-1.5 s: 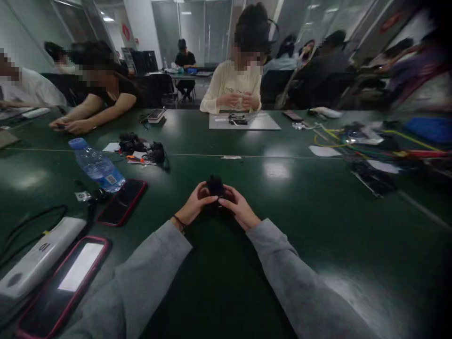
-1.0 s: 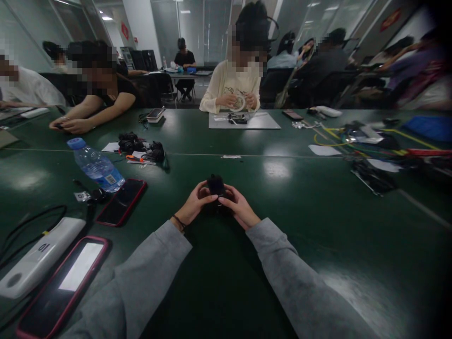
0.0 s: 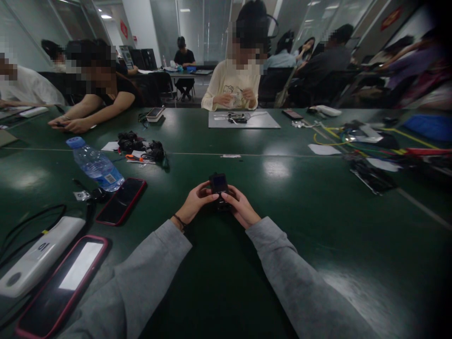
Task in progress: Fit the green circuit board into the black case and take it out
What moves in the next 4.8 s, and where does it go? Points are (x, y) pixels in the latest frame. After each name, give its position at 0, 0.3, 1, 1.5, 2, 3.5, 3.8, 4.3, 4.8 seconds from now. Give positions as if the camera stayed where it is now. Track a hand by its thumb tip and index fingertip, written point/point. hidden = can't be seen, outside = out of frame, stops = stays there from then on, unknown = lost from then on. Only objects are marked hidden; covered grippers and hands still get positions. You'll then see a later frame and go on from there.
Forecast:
right hand: (224, 194)/(222, 185) (224, 194)/(222, 185) (225, 193)/(222, 186) (228, 189)/(223, 187) (230, 187)/(222, 186) (228, 189)/(225, 185) (228, 190)/(225, 184) (223, 195)/(223, 184) (222, 196)/(223, 184)

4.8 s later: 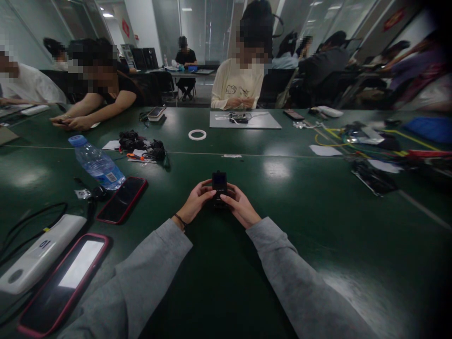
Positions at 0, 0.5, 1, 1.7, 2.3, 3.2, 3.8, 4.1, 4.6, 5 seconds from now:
green circuit board with small screen: (220, 186) (218, 186) (218, 186) hidden hidden (214, 191) (211, 190) (209, 189) stops
left hand: (214, 192)/(213, 180) (213, 191)/(212, 181) (214, 191)/(213, 181) (212, 188)/(214, 182) (214, 190)/(216, 185) (207, 185)/(210, 180) (204, 185)/(206, 183) (204, 185)/(207, 183) (198, 181)/(197, 181) (205, 183)/(199, 177)
right hand: (223, 196)/(224, 184) (222, 197)/(224, 184) (222, 197)/(224, 184) (215, 200)/(224, 183) (228, 187)/(219, 190) (224, 191)/(219, 190) (220, 196)/(218, 192) (222, 195)/(219, 191) (228, 191)/(224, 189) (227, 192)/(223, 188)

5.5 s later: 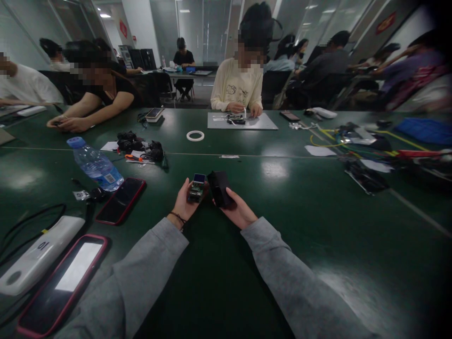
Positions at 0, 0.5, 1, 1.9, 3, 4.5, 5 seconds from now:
black plastic case: (220, 189) (219, 188) (218, 186) (219, 201) (222, 201) hidden (451, 301)

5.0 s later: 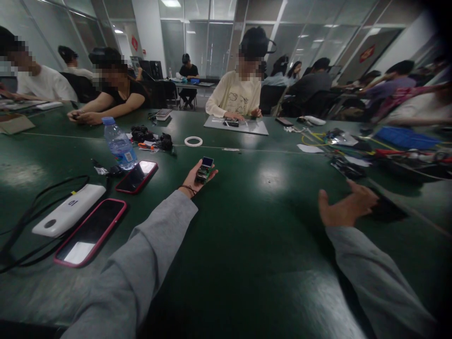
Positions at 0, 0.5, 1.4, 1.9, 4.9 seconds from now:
black plastic case: (387, 206) (387, 206) (387, 206) (387, 206) (324, 195)
green circuit board with small screen: (205, 170) (214, 171) (217, 174) (225, 171) (325, 188)
left hand: (202, 160)/(210, 162) (210, 165)/(220, 170) (207, 163)/(215, 164) (218, 171)/(214, 166) (223, 178)/(225, 178)
right hand: (315, 192)/(349, 181) (205, 193)/(202, 179) (216, 185)/(220, 175) (233, 173)/(233, 169) (317, 198)/(332, 188)

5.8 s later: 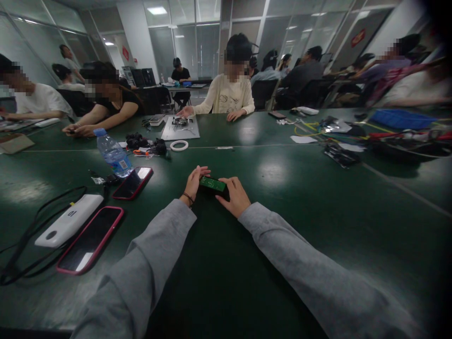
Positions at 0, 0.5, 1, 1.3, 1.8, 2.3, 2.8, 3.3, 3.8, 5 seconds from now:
black plastic case: (213, 188) (218, 190) (218, 189) (218, 189) (216, 188) (222, 176) (220, 175) (222, 172) (219, 167) (217, 170)
green circuit board with small screen: (213, 184) (216, 187) (216, 186) (216, 186) (214, 185) (216, 179) (218, 173) (220, 172) stops
left hand: (199, 166)/(207, 168) (213, 177)/(210, 170) (211, 175)/(213, 171) (211, 174)/(214, 172) (209, 170)/(212, 170) (209, 169)/(215, 171) (220, 182)/(218, 173) (221, 180)/(215, 170) (219, 175)/(212, 165) (217, 180)/(211, 164)
right hand: (219, 196)/(219, 181) (218, 196)/(222, 188) (218, 196)/(221, 186) (218, 197)/(220, 186) (218, 197)/(219, 188) (230, 181)/(233, 182) (230, 179)/(226, 180) (228, 174)/(226, 170) (222, 171)/(223, 168) (222, 178)/(224, 168)

